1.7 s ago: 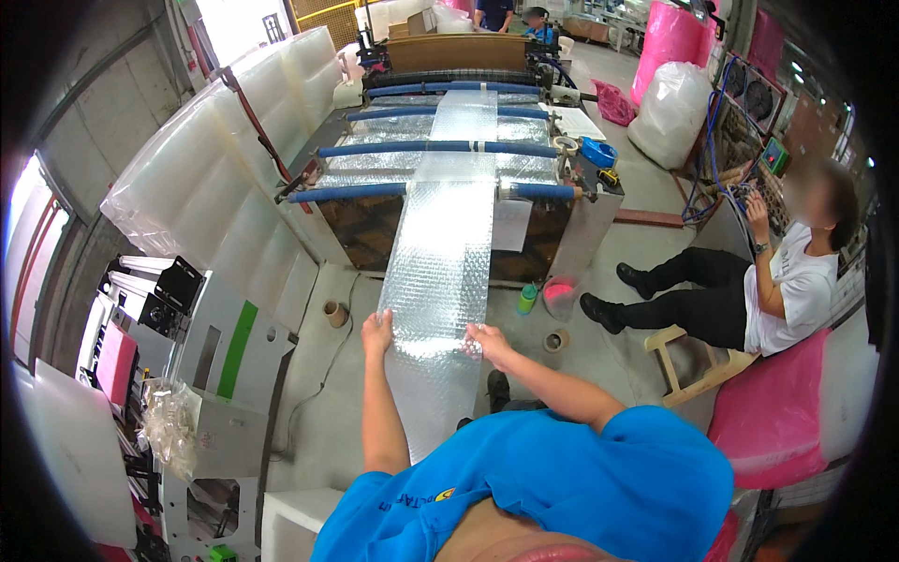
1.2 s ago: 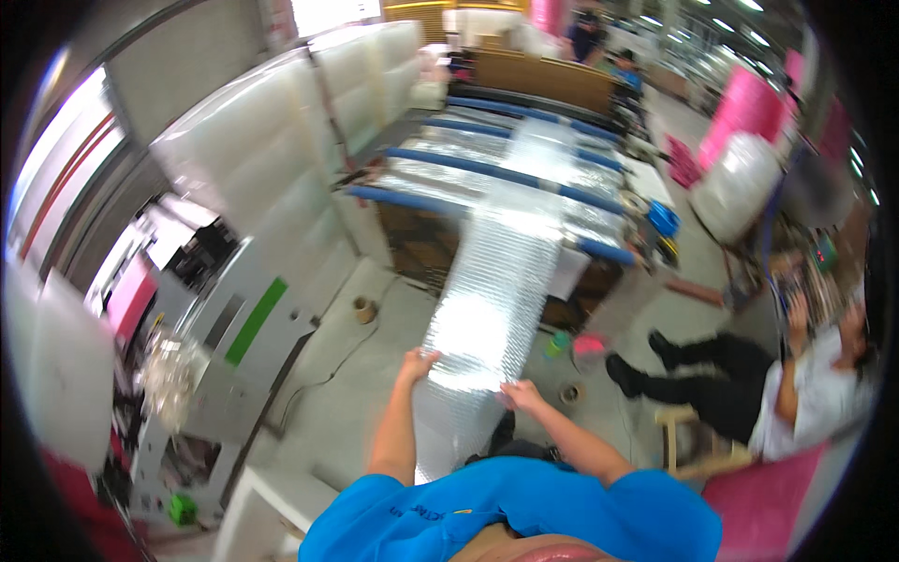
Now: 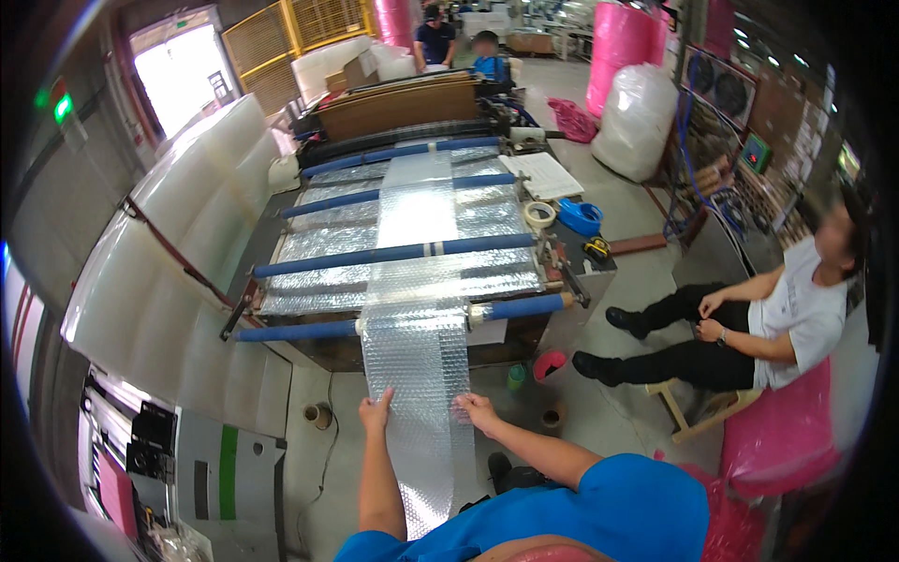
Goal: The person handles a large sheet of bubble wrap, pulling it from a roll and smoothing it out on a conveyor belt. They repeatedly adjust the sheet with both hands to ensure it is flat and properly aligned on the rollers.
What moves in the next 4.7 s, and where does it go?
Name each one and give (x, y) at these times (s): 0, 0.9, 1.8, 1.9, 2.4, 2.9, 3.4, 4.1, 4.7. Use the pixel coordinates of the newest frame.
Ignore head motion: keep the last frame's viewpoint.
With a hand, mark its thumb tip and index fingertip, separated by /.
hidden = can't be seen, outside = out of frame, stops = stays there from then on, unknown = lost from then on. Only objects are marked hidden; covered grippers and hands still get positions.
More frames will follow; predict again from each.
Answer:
long clear bubble wrap sheet: (416, 351) (418, 421) (427, 401) (425, 393) (425, 370) (418, 352) (425, 397) (413, 434) (425, 398)
left hand: (390, 393)/(380, 403) (397, 479)/(365, 468) (401, 474)/(390, 473) (404, 477)/(392, 476) (395, 411)/(389, 417) (399, 396)/(388, 396) (416, 487)/(403, 491) (396, 504)/(377, 497) (420, 490)/(392, 487)
right hand: (459, 399)/(455, 402) (460, 489)/(458, 490) (471, 489)/(476, 491) (474, 491)/(479, 492) (469, 425)/(475, 428) (470, 401)/(471, 402) (472, 471)/(473, 474) (465, 485)/(467, 491) (474, 477)/(475, 478)

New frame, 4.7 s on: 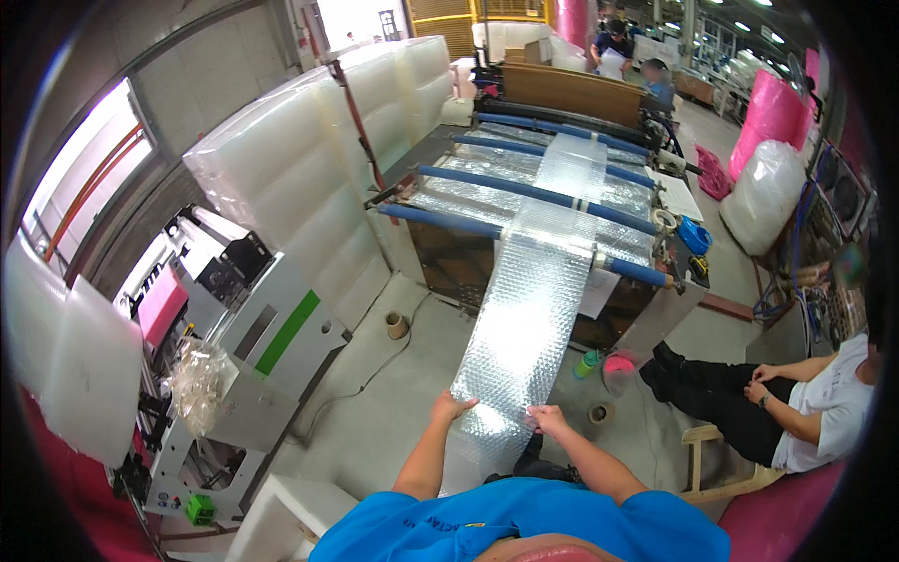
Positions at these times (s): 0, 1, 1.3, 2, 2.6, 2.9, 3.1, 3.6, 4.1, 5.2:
long clear bubble wrap sheet: (524, 320) (534, 290) (529, 301) (516, 333) (523, 314) (520, 323) (523, 322) (530, 299) (531, 285) (520, 323)
left hand: (476, 402)/(450, 393) (507, 311)/(490, 309) (488, 369)/(472, 368) (458, 378)/(445, 372) (459, 377)/(449, 366) (463, 385)/(453, 377) (464, 391)/(457, 386) (488, 340)/(481, 336) (498, 305)/(488, 309) (474, 362)/(462, 354)
right hand: (530, 409)/(528, 413) (562, 316)/(558, 324) (549, 342)/(545, 346) (539, 379)/(533, 387) (534, 376)/(529, 382) (534, 387)/(528, 394) (533, 395)/(528, 402) (554, 341)/(548, 348) (563, 300)/(557, 305) (514, 362)/(512, 368)

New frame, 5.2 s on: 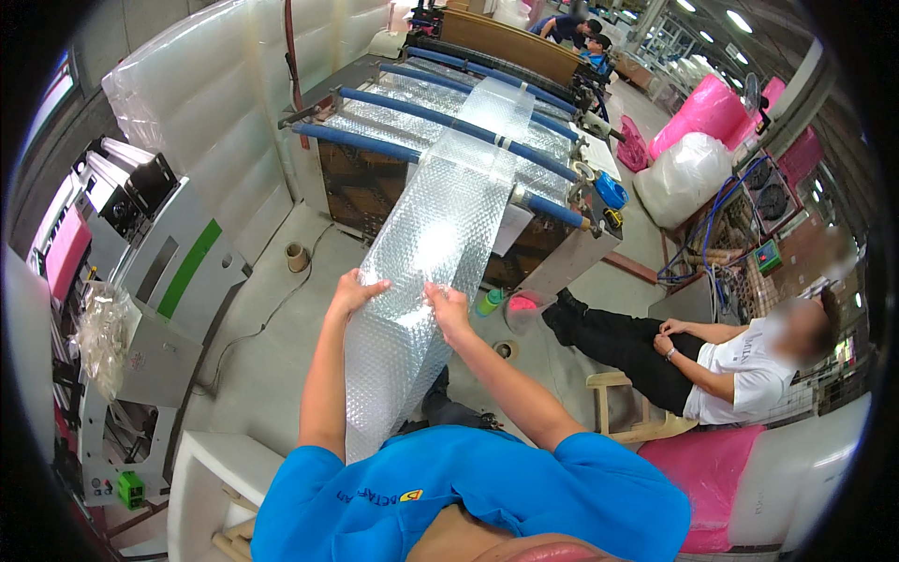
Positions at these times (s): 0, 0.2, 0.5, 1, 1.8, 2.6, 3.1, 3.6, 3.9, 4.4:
long clear bubble wrap sheet: (435, 246) (431, 249) (431, 251) (438, 240) (446, 211) (442, 244) (430, 236) (432, 254) (437, 243) (442, 223)
left hand: (387, 285)/(373, 278) (387, 298)/(373, 291) (377, 307)/(370, 305) (379, 319)/(371, 319) (420, 218)/(411, 220) (381, 305)/(364, 292) (362, 298)/(345, 285) (369, 314)/(359, 312) (373, 324)/(361, 324) (395, 267)/(384, 273)
right hand: (429, 285)/(426, 293) (427, 301)/(425, 311) (424, 307)/(420, 317) (420, 320)/(417, 329) (464, 216)/(459, 225) (418, 315)/(419, 318) (433, 312)/(437, 309) (446, 321)/(447, 316) (442, 335)/(443, 330) (464, 275)/(463, 272)

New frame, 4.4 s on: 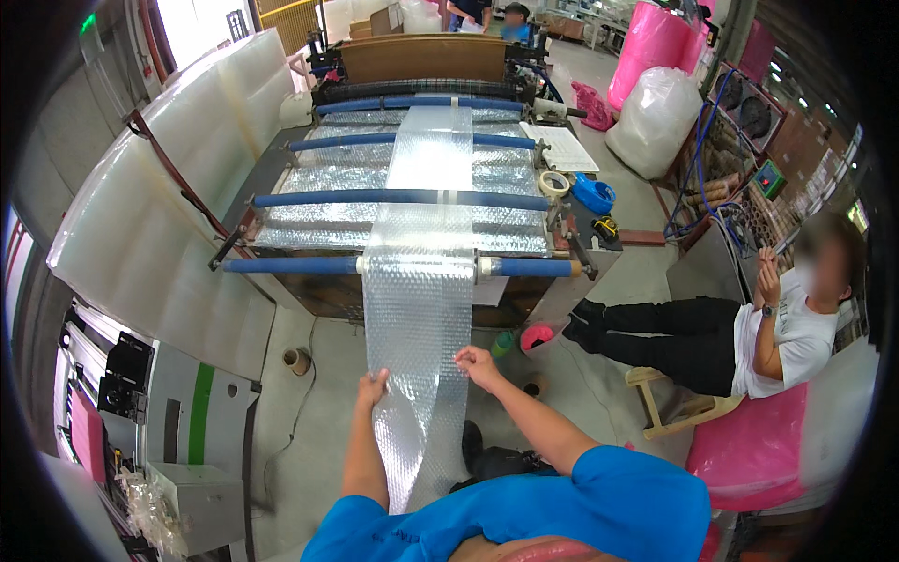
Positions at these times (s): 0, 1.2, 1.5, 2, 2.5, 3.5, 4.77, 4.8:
long clear bubble wrap sheet: (419, 309) (414, 348) (410, 373) (412, 358) (419, 337) (409, 305) (407, 382) (408, 381)
left hand: (387, 372)/(379, 377) (388, 413)/(369, 409) (377, 417)/(356, 410) (380, 416)/(373, 415) (388, 422)/(377, 424) (374, 337)/(364, 337) (369, 430)/(366, 425) (370, 430)/(367, 425)
right hand: (459, 363)/(457, 360) (445, 433)/(441, 427) (446, 431)/(442, 424) (429, 432)/(437, 434) (433, 437)/(439, 439) (439, 331)/(438, 331) (419, 426)/(419, 435) (419, 426)/(418, 435)

